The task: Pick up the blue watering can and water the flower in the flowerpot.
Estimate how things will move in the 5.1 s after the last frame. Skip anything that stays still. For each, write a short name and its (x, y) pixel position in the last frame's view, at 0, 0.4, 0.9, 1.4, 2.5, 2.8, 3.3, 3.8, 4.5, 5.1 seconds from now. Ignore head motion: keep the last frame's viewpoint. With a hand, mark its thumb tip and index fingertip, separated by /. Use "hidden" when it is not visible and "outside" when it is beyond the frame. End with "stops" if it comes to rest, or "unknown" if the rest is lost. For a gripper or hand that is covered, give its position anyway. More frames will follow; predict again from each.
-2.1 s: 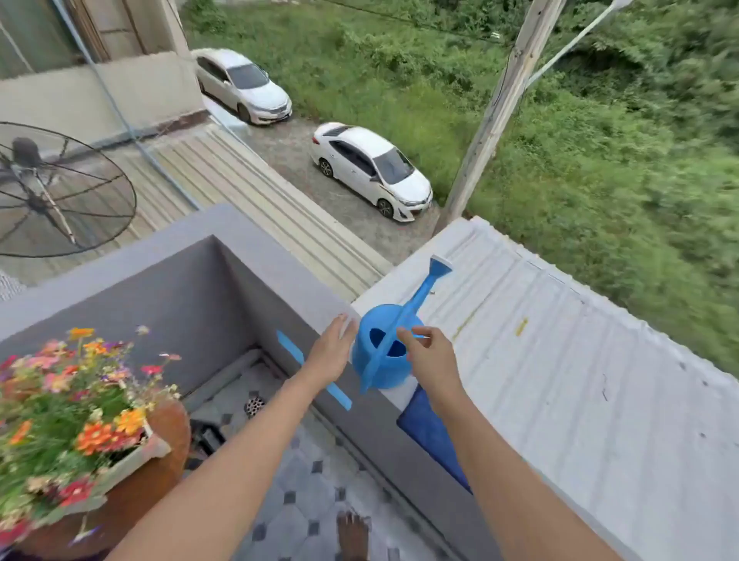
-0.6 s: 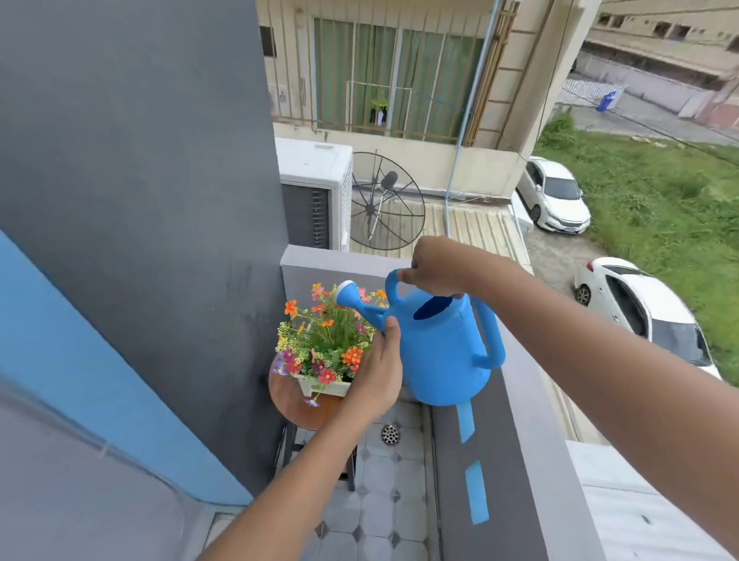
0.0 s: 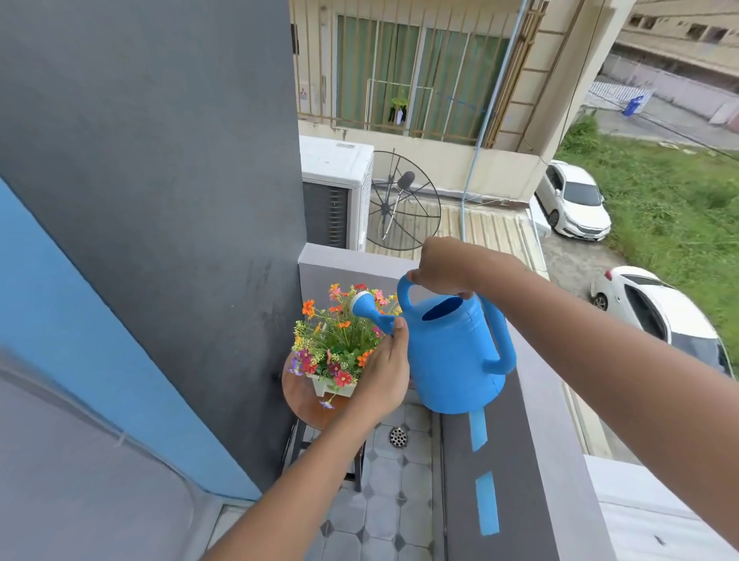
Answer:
blue watering can: (453, 350) (482, 343) (452, 341) (437, 356) (540, 388) (530, 376) (489, 352) (477, 364) (500, 387) (633, 503)
left hand: (403, 315)/(426, 332) (438, 305)/(460, 326) (407, 308)/(423, 324) (391, 339)/(405, 353) (493, 359)/(496, 364) (482, 337)/(492, 350) (442, 319)/(457, 332) (431, 342)/(435, 351) (486, 350)/(490, 351) (637, 482)/(623, 478)
right hand: (414, 268)/(441, 271) (446, 262)/(469, 263) (409, 262)/(439, 267) (380, 286)/(414, 287) (478, 304)/(508, 308) (488, 288)/(516, 293) (442, 269)/(473, 276) (422, 292)/(453, 300) (526, 344)/(523, 360) (678, 475)/(649, 484)

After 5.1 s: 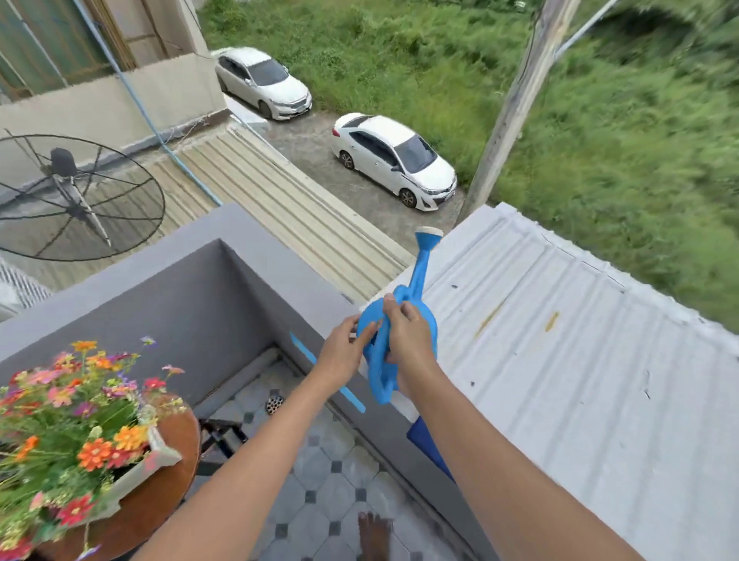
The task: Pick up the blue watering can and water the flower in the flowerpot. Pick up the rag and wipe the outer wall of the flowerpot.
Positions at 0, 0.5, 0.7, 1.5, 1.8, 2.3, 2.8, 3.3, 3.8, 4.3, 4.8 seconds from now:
blue watering can: (390, 332) (374, 343) (375, 343) (383, 340) stops
white flowerpot with colorful flowers: (75, 451) (75, 451) (75, 451) (75, 451) (75, 451) (75, 451) (101, 449) (72, 442) outside outside outside
dark blue rag: (425, 442) (425, 442) (425, 442) (465, 441) (444, 455) (250, 473) (212, 449) (174, 403) (55, 289) (57, 325) (103, 273)
left hand: (378, 320)/(375, 321) (361, 317)/(366, 316) (354, 313)/(359, 314) (438, 437)/(429, 440) (439, 446)/(440, 445) (182, 473)/(195, 473) (137, 457)/(155, 451) (92, 465)/(105, 451) (19, 392)/(15, 397) outside outside
right hand: (388, 297)/(382, 318) (381, 308)/(375, 321) (398, 311)/(390, 321) (472, 470)/(468, 446) (435, 479)/(449, 443) (270, 460)/(264, 481) (222, 422)/(235, 439) (168, 401)/(184, 416) (53, 313)/(49, 321) (56, 321)/(58, 329) (103, 276)/(115, 292)

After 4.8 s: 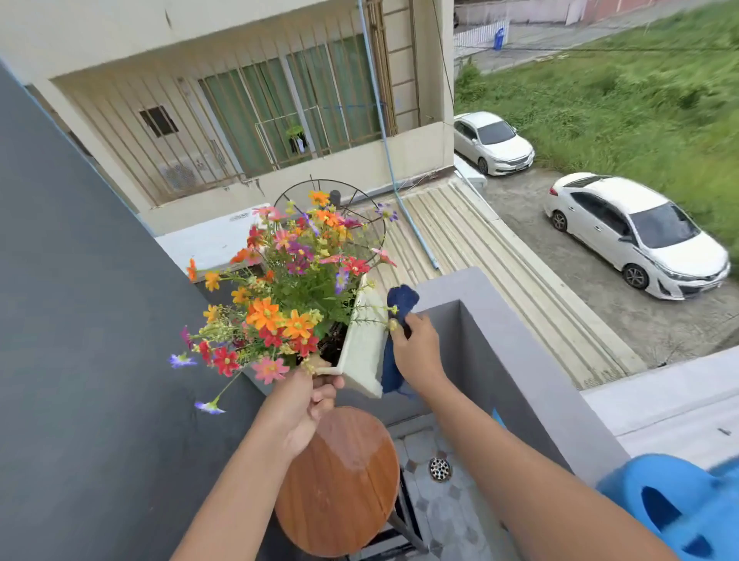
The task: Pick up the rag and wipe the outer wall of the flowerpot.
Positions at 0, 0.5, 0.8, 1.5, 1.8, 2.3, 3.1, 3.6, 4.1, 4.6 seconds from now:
white flowerpot with colorful flowers: (303, 312) (290, 308) (297, 304) (308, 310) (302, 300) (318, 307) (323, 295) (348, 309) (370, 298) (328, 304)
dark blue rag: (397, 324) (367, 338) (388, 370) (411, 300) (387, 369) (412, 305) (411, 306) (448, 364) (424, 369) (400, 375)
left hand: (320, 369)/(327, 369) (327, 364)/(333, 366) (323, 363)/(325, 363) (325, 369)/(336, 374) (318, 358)/(331, 357) (330, 370)/(346, 373) (316, 366)/(335, 365) (297, 349)/(309, 365) (353, 366)/(373, 385) (348, 353)/(358, 374)
right hand: (396, 326)/(401, 342) (360, 325)/(371, 347) (378, 376)/(401, 396) (407, 301)/(412, 319) (381, 367)/(397, 383) (407, 297)/(417, 322) (410, 284)/(408, 307) (415, 315)/(416, 312) (408, 321)/(439, 331) (386, 343)/(414, 367)

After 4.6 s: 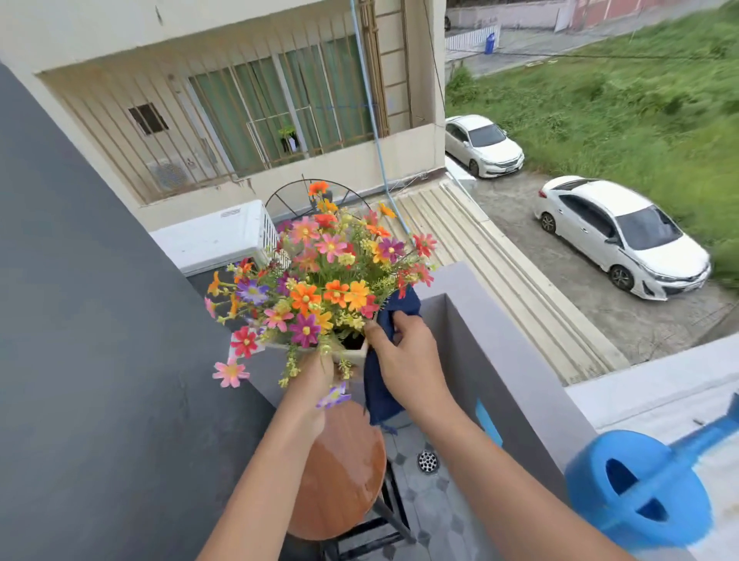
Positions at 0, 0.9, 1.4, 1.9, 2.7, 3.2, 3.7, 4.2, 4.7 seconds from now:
white flowerpot with colorful flowers: (318, 295) (299, 291) (306, 287) (296, 285) (303, 292) (297, 287) (302, 320) (320, 308) (301, 301)
dark blue rag: (382, 353) (376, 338) (385, 326) (385, 361) (400, 320) (366, 360) (422, 355) (398, 377) (359, 385)
left hand: (334, 336)/(344, 357) (320, 340)/(338, 359) (315, 332)/(329, 346) (308, 328)/(321, 341) (310, 336)/(322, 352) (321, 338)/(334, 347) (262, 351)/(271, 385) (258, 348)/(270, 360) (338, 358)/(342, 376)
right hand: (370, 324)/(395, 345) (377, 292)/(368, 304) (390, 283)/(394, 297) (379, 359)/(390, 378) (388, 328)/(384, 336) (377, 299)/(378, 317) (371, 295)/(385, 318) (375, 312)/(387, 331) (354, 332)/(372, 351)

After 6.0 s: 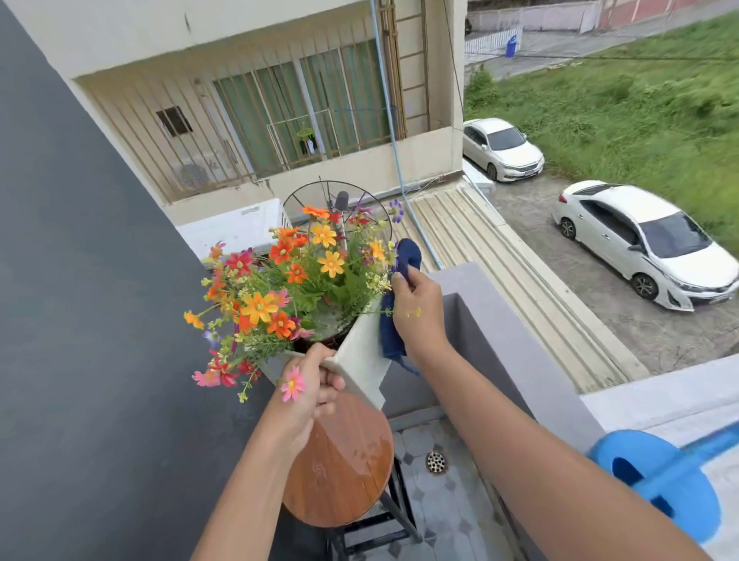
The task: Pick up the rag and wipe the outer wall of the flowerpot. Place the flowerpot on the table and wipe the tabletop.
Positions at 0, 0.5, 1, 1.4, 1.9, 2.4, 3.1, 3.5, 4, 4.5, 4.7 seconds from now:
white flowerpot with colorful flowers: (306, 307) (300, 284) (322, 295) (319, 308) (254, 322) (248, 318) (247, 337) (246, 333) (247, 340) stops
dark blue rag: (397, 301) (375, 348) (409, 324) (418, 356) (351, 379) (289, 466) (348, 399) (283, 504) (319, 394) (324, 408) (343, 397)
left hand: (332, 351)/(336, 369) (321, 331)/(325, 340) (299, 350)/(301, 358) (281, 362)/(283, 373) (242, 372)/(242, 376) (245, 364)/(247, 370) (243, 366)/(243, 370) (239, 358)/(240, 361) (240, 362)/(241, 366) (242, 368)/(243, 372) (245, 370)/(246, 376)
right hand: (398, 276)/(398, 293) (366, 354)/(366, 357) (412, 283)/(397, 289) (396, 306)/(382, 312) (350, 356)/(339, 361) (303, 485)/(293, 470) (362, 412)/(355, 402) (309, 509)/(286, 506) (323, 418)/(319, 409) (336, 415)/(324, 405) (355, 415)/(346, 400)

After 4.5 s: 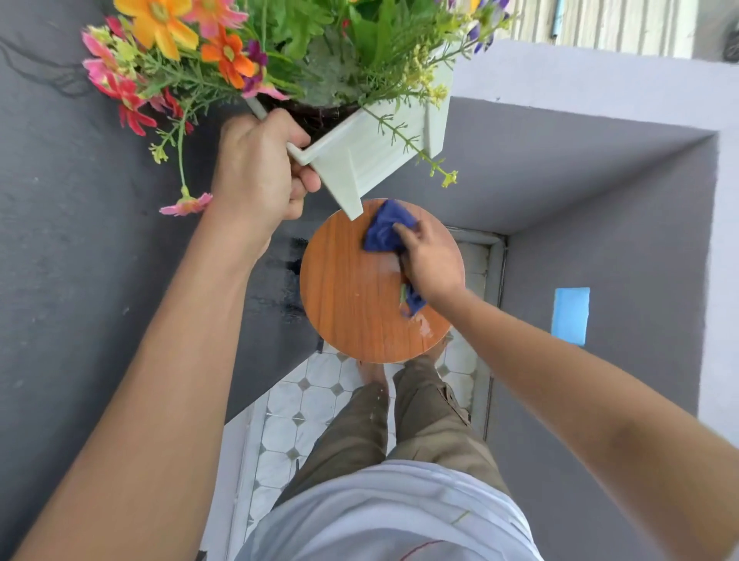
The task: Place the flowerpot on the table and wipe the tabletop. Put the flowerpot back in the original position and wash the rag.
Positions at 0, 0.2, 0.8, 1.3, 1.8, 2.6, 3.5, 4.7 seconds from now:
white flowerpot with colorful flowers: (323, 81) (329, 85) (345, 115) (340, 98) (329, 91) (332, 86) (336, 108) (377, 267)
dark blue rag: (390, 228) (420, 222) (438, 245) (379, 336) (405, 259) (352, 286) (341, 294) (429, 410)
left hand: (295, 142)/(299, 159) (302, 151)/(305, 172) (318, 177)/(324, 198) (315, 161)/(314, 179) (309, 154)/(305, 174) (305, 142)/(304, 162) (309, 184)/(312, 199) (317, 311)/(319, 341)
right hand: (405, 246)/(392, 223) (429, 254)/(423, 227) (445, 275)/(441, 252) (406, 372)/(382, 342) (413, 298)/(403, 268) (364, 317)/(350, 293) (346, 324)/(336, 303) (441, 372)/(438, 363)

